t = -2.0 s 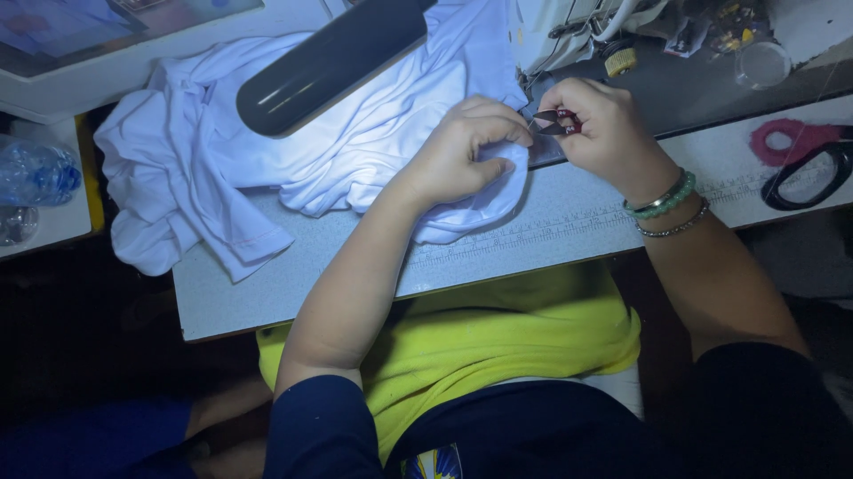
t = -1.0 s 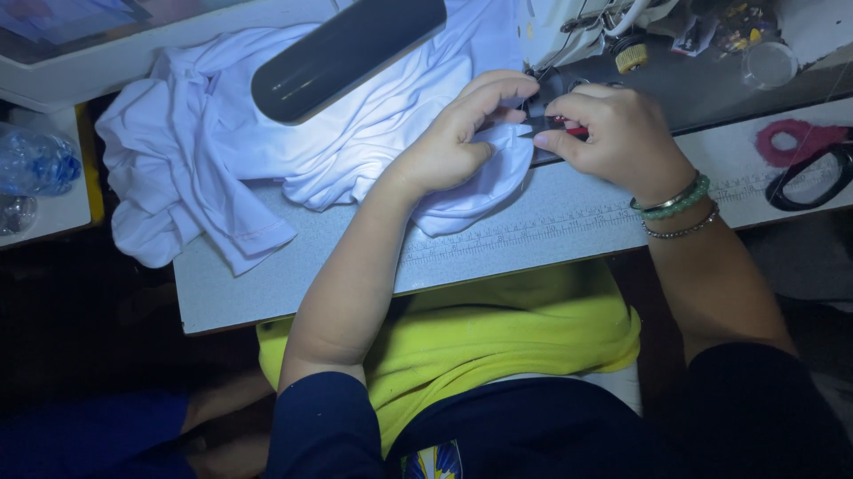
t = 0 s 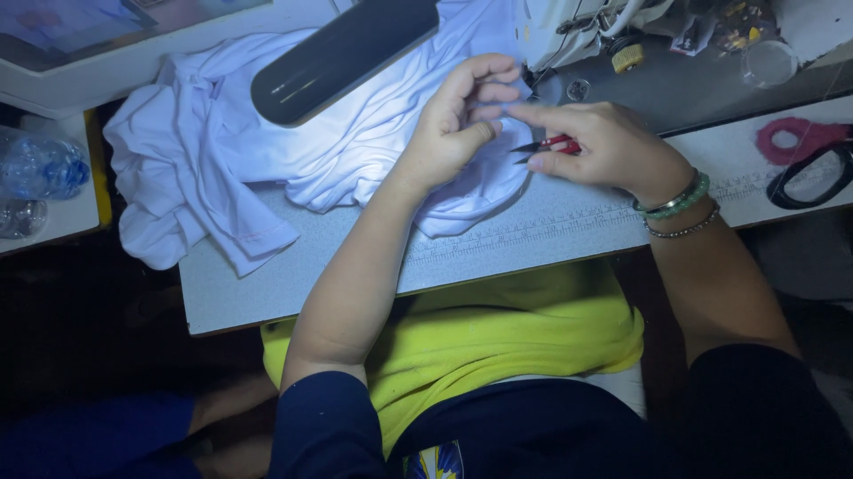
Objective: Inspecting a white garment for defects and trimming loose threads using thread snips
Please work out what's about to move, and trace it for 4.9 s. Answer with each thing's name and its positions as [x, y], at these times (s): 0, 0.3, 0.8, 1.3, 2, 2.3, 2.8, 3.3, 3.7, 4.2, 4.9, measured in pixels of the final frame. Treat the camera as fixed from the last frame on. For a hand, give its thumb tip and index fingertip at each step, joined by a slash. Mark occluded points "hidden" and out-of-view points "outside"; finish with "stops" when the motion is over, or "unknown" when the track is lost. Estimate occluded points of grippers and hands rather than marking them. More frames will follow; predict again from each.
white garment: [325, 141] [325, 143] [323, 145] [320, 145] [319, 145] [320, 146] [319, 147] [319, 147] [317, 147] [289, 134] [281, 143]
red-handled thread snips: [548, 146] [547, 138] [546, 123] [565, 131] [545, 172] [541, 162] [528, 140] [528, 144] [535, 126] [544, 132] [468, 89]
left hand: [490, 131]/[507, 68] [512, 135]/[501, 107] [484, 155]/[496, 141] [529, 156]/[509, 141] [476, 123]/[484, 116] [475, 129]/[489, 118] [482, 126]/[488, 114] [490, 128]/[491, 115] [466, 114]/[487, 110] [372, 53]/[365, 34] [386, 71]/[375, 35]
right hand: [533, 164]/[516, 115] [568, 101]/[552, 116] [547, 120]/[557, 153] [544, 112]/[550, 156] [523, 148]/[518, 177] [520, 143]/[515, 167] [519, 151]/[512, 147] [516, 157]/[517, 153] [527, 137]/[521, 136] [515, 141]/[514, 133] [433, 74]/[432, 77]

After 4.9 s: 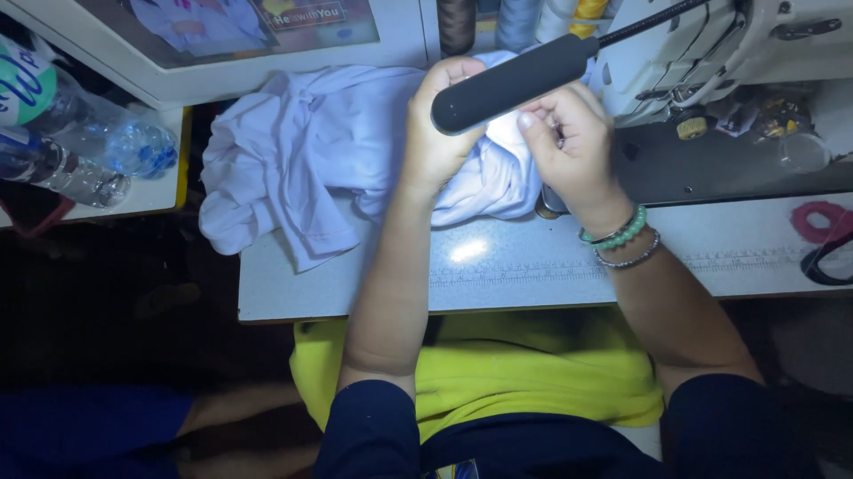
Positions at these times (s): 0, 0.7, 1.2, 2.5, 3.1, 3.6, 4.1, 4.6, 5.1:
red-handled thread snips: [556, 130] [543, 151] [546, 143] [549, 145] [546, 146] [545, 146] [544, 144] [544, 151] [566, 135]
left hand: [484, 106]/[483, 76] [479, 129]/[479, 125] [479, 136]/[463, 139] [498, 148]/[505, 126] [507, 150]/[525, 115] [505, 152]/[521, 101] [509, 146]/[525, 109] [493, 119]/[504, 119] [498, 114]/[497, 112]
right hand: [528, 113]/[525, 116] [518, 142]/[521, 154] [526, 154]/[527, 128] [533, 144]/[543, 138] [535, 145]/[540, 143] [535, 145]/[539, 147] [536, 141]/[541, 147] [521, 151]/[541, 145] [570, 136]/[573, 129]

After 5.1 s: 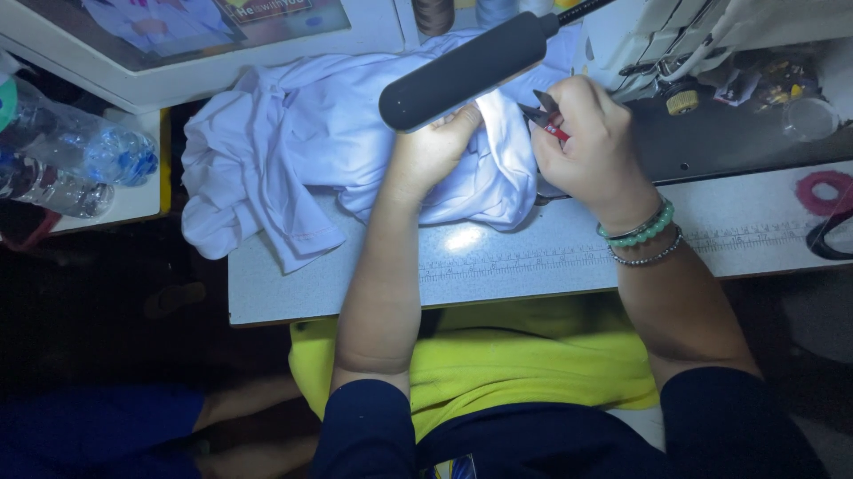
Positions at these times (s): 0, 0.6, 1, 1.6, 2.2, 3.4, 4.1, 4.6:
red-handled thread snips: [549, 121] [547, 131] [545, 130] [531, 139] stops
left hand: [476, 101]/[475, 100] [493, 117]/[503, 108] [489, 112]/[496, 101] [488, 107]/[493, 88] [487, 99]/[480, 72] [495, 115]/[502, 96] [504, 126]/[504, 101] [504, 123]/[503, 102]
right hand: [554, 122]/[556, 114] [540, 128]/[530, 115] [535, 133]/[530, 115] [529, 148]/[528, 130] [517, 155]/[519, 131] [514, 142]/[516, 136] [524, 143]/[526, 132] [525, 140]/[527, 134]

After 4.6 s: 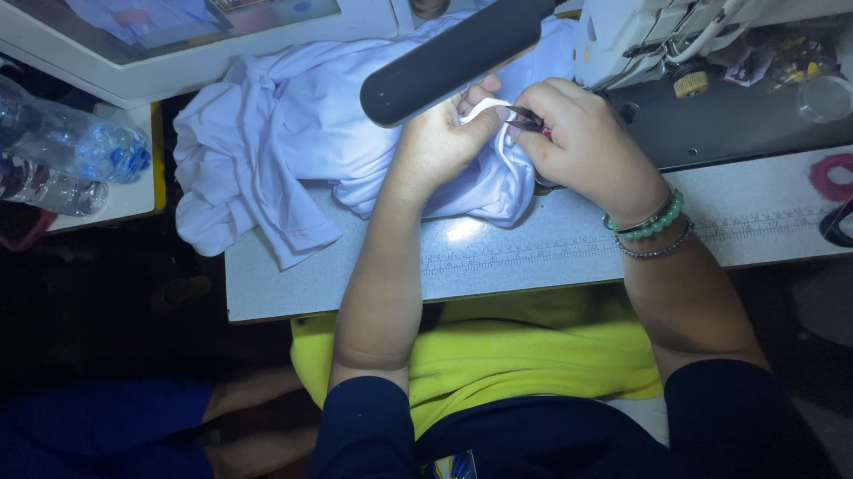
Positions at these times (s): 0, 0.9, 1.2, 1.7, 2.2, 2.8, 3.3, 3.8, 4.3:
left hand: [499, 110]/[498, 87] [490, 114]/[499, 101] [490, 116]/[499, 100] [495, 117]/[502, 101] [499, 117]/[503, 104] [502, 120]/[506, 108] [502, 123]/[506, 108] [499, 126]/[507, 100] [499, 124]/[511, 96]

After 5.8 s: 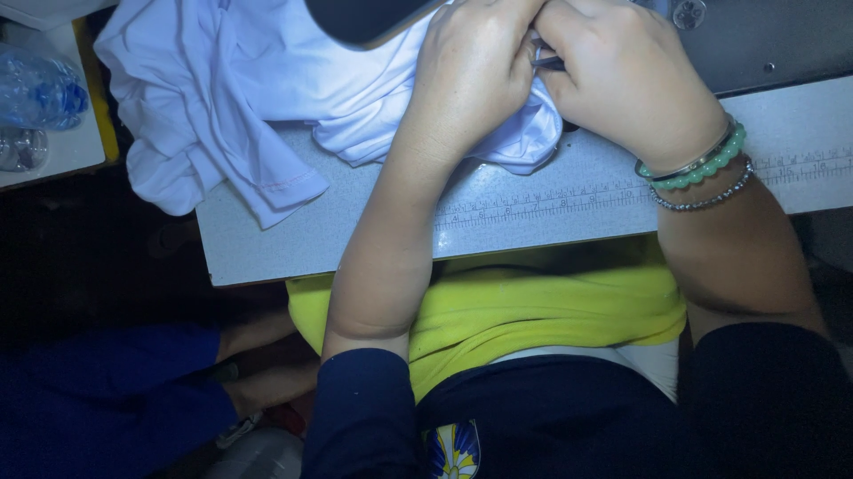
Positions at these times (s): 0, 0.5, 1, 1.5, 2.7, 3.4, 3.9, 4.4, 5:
red-handled thread snips: [549, 59] [550, 58] [548, 57] [549, 55] hidden [566, 70] [576, 72] [587, 73] [567, 84]
left hand: [513, 37]/[527, 27] [515, 35]/[537, 16] [517, 42]/[540, 14] [522, 42]/[540, 16] outside [490, 39]/[499, 21] [485, 40]/[487, 23] [500, 69]/[504, 36] [487, 59]/[495, 16]
right hand: [564, 58]/[558, 46] [555, 60]/[557, 48] [557, 60]/[561, 47] [558, 57]/[563, 48] [538, 31]/[537, 50] [530, 39]/[526, 36] [574, 19]/[563, 25] [546, 34]/[544, 49] [550, 125]/[534, 72]

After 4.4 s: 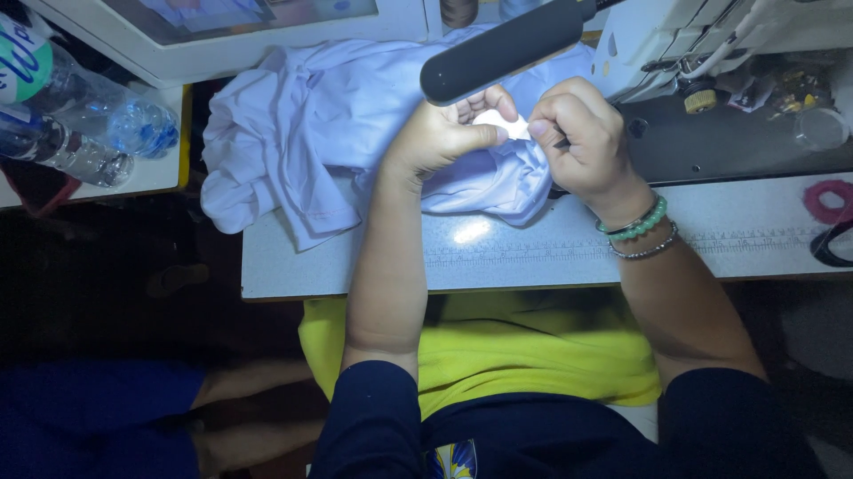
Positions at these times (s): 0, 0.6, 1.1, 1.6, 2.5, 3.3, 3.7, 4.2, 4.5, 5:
white garment: [380, 133] [377, 133] [378, 132] [378, 132] [379, 133] [380, 131] [379, 143] [380, 166] [381, 180] [382, 175]
red-handled thread snips: [565, 141] [553, 153] [543, 142] [543, 137] [545, 130] [569, 138] [582, 188] [596, 241] [645, 242] [566, 214]
left hand: [506, 135]/[511, 114] [498, 131]/[505, 103] [496, 129]/[507, 101] [503, 133]/[514, 100] [511, 139]/[521, 103] [527, 155]/[539, 96] [487, 149]/[509, 148] [357, 260]/[372, 248] [375, 266]/[353, 243] [375, 269]/[358, 255]
right hand: [539, 113]/[537, 125] [540, 181]/[530, 143] [534, 157]/[522, 116] [536, 149]/[526, 110] [539, 139]/[533, 117] [556, 118]/[547, 127] [560, 128]/[556, 140] [581, 240]/[568, 226] [627, 236]/[608, 225] [567, 214]/[556, 211]

